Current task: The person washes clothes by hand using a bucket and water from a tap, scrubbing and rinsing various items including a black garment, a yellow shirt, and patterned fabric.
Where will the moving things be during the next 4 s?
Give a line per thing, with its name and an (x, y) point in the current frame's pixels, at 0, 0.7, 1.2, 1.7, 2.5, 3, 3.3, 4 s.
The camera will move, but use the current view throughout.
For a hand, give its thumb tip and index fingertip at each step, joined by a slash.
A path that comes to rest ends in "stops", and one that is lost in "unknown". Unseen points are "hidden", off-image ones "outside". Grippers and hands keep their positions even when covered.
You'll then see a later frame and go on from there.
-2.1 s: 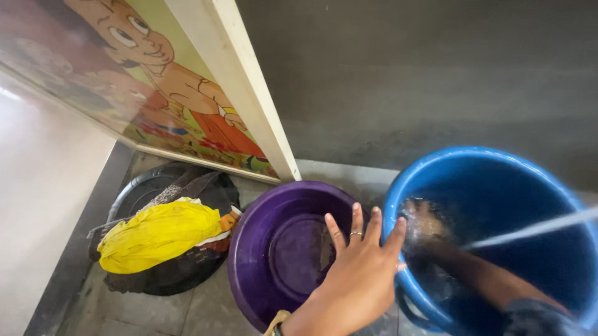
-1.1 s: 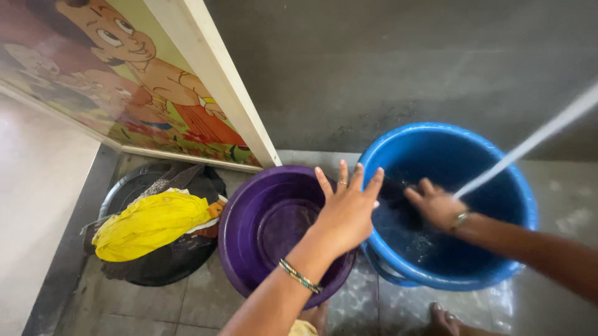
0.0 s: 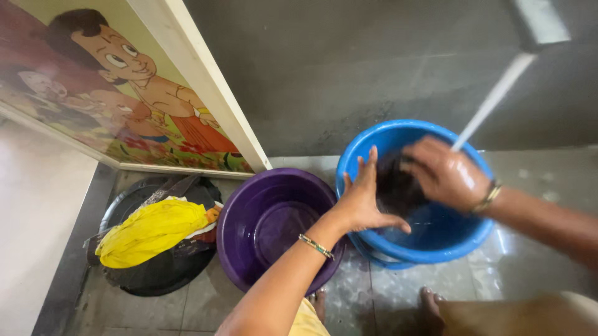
black garment with thin stripes: (398, 187) (506, 125) (435, 178) (426, 175) (419, 204) (406, 210) (411, 216) (409, 205)
left hand: (405, 231)/(369, 149) (406, 165)/(425, 159) (387, 131)/(370, 109) (414, 186)/(421, 166) (405, 192)/(433, 159) (352, 205)/(352, 170) (343, 202)/(343, 173) (284, 216)/(284, 188)
right hand: (410, 169)/(406, 154) outside (525, 212)/(525, 197) (434, 194)/(451, 147) (422, 199)/(414, 167) (368, 227)/(362, 215) (371, 237)/(360, 224) (443, 192)/(414, 176)

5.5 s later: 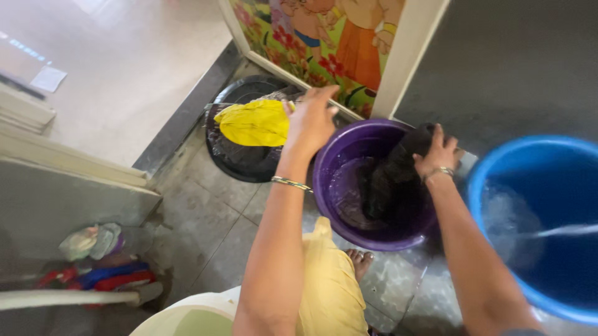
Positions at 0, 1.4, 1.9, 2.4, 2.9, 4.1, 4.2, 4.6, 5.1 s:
black garment with thin stripes: (396, 175) (594, 139) stops
yellow shirt: (252, 123) (268, 128) (505, 46) outside (498, 213) (514, 243) (556, 230) outside (502, 228)
left hand: (332, 113)/(333, 89) (287, 130)/(288, 111) (512, 9)/outside outside (545, 149)/(538, 157) (572, 225)/(597, 189) (582, 241)/(595, 212) outside outside
right hand: (414, 160)/(441, 126) (506, 244)/(511, 213) outside outside (511, 248)/(505, 238) (527, 241)/(525, 246) (586, 237)/(577, 235) outside (489, 234)/(486, 221)

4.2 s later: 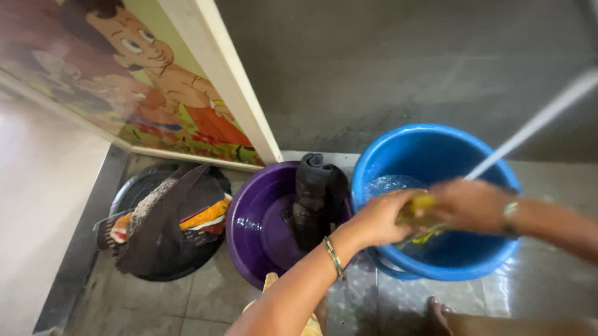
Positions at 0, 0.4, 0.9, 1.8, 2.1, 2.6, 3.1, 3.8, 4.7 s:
yellow shirt: (418, 213) (477, 161) (412, 212) (447, 176) (455, 118) (325, 162) (269, 207) (274, 209) (274, 209)
dark brown cloth with speckled patch: (161, 222) (161, 222) (161, 222) (161, 222) (161, 222) (161, 222) (161, 222) (145, 239) (387, 168)
left hand: (419, 225)/(417, 197) (405, 153)/(409, 139) (395, 177)/(401, 146) (354, 164)/(357, 157) (350, 167)/(344, 152) (105, 204)/(110, 201) (154, 263)/(131, 265) (121, 241)/(106, 235) unknown
right hand: (429, 215)/(428, 213) (556, 131)/(535, 114) (401, 224)/(395, 214) (492, 190)/(468, 164) (498, 131)/(478, 102) (308, 181)/(283, 159) (245, 173)/(236, 147) (342, 217)/(333, 205) (399, 111)/(415, 23)

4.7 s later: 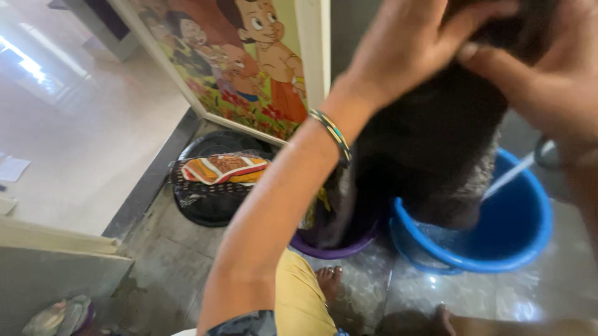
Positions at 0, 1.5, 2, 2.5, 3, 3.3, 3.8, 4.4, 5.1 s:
dark brown cloth with speckled patch: (439, 126) (504, 220) (559, 201) (552, 198) (441, 227) (449, 236) (450, 226) (447, 245) (444, 234)
right hand: (460, 66)/(481, 17) (554, 207)/(594, 147) outside (558, 170)/(593, 144) (419, 244)/(415, 237) (416, 251)/(411, 246) (467, 212)/(460, 205) (431, 232)/(427, 221) (428, 229)/(418, 222)

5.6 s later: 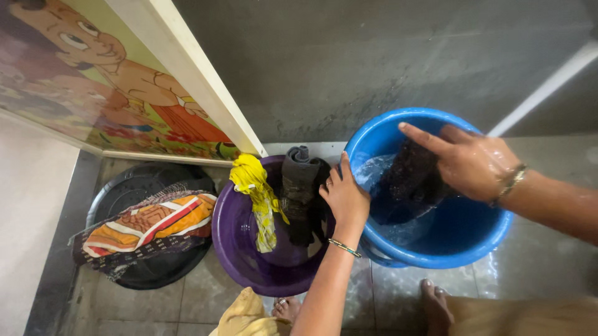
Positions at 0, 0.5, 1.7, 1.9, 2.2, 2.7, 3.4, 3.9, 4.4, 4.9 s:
dark brown cloth with speckled patch: (416, 182) (405, 213) (348, 133) (303, 157) (279, 205) (318, 254) stops
orange patterned cloth: (151, 225) (151, 225) (151, 225) (151, 225) (151, 225) (158, 221) (177, 183) (396, 159) (387, 188) (386, 206)
left hand: (355, 185)/(342, 153) (355, 179)/(342, 148) (396, 190)/(271, 80) (336, 216)/(242, 120) (287, 253)/(228, 184) (151, 236)/(133, 216) (156, 168)/(154, 144) (338, 184)/(342, 139) (253, 217)/(248, 188) (265, 211)/(260, 181)
right hand: (441, 161)/(411, 136) (391, 210)/(379, 206) (357, 112)/(307, 78) (305, 152)/(266, 122) (276, 203)/(254, 183) (380, 283)/(338, 273) (299, 235)/(289, 176) (420, 182)/(428, 168) (392, 219)/(389, 215) (386, 218)/(384, 218)

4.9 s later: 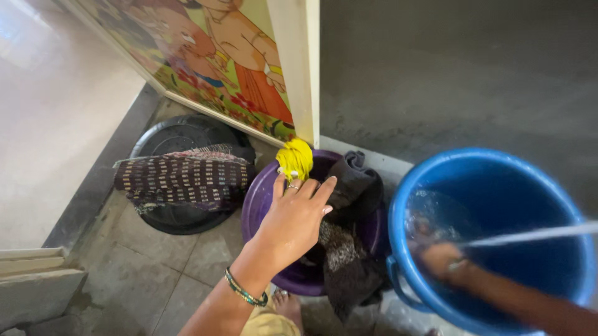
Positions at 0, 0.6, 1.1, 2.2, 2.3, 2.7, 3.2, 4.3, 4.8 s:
orange patterned cloth: (422, 235) (424, 214) (455, 219) (320, 177) stops
dark cloth with beige dashes: (184, 181) (184, 181) (184, 181) (176, 188) (176, 186) (228, 167) (582, 154) (444, 248) (448, 257)
left hand: (326, 209)/(331, 178) (331, 211)/(341, 180) (261, 188)/(273, 161) (208, 188)/(207, 171) (202, 179)/(202, 168) (192, 134)/(196, 107) (582, 55)/outside (405, 251)/(402, 207) (451, 262)/(465, 221)
right hand: (422, 250)/(419, 247) (404, 239)/(399, 223) (467, 218)/(456, 201) (367, 188)/(364, 170) (370, 198)/(367, 181) (377, 213)/(389, 160) outside (417, 254)/(419, 248) (464, 251)/(456, 238)

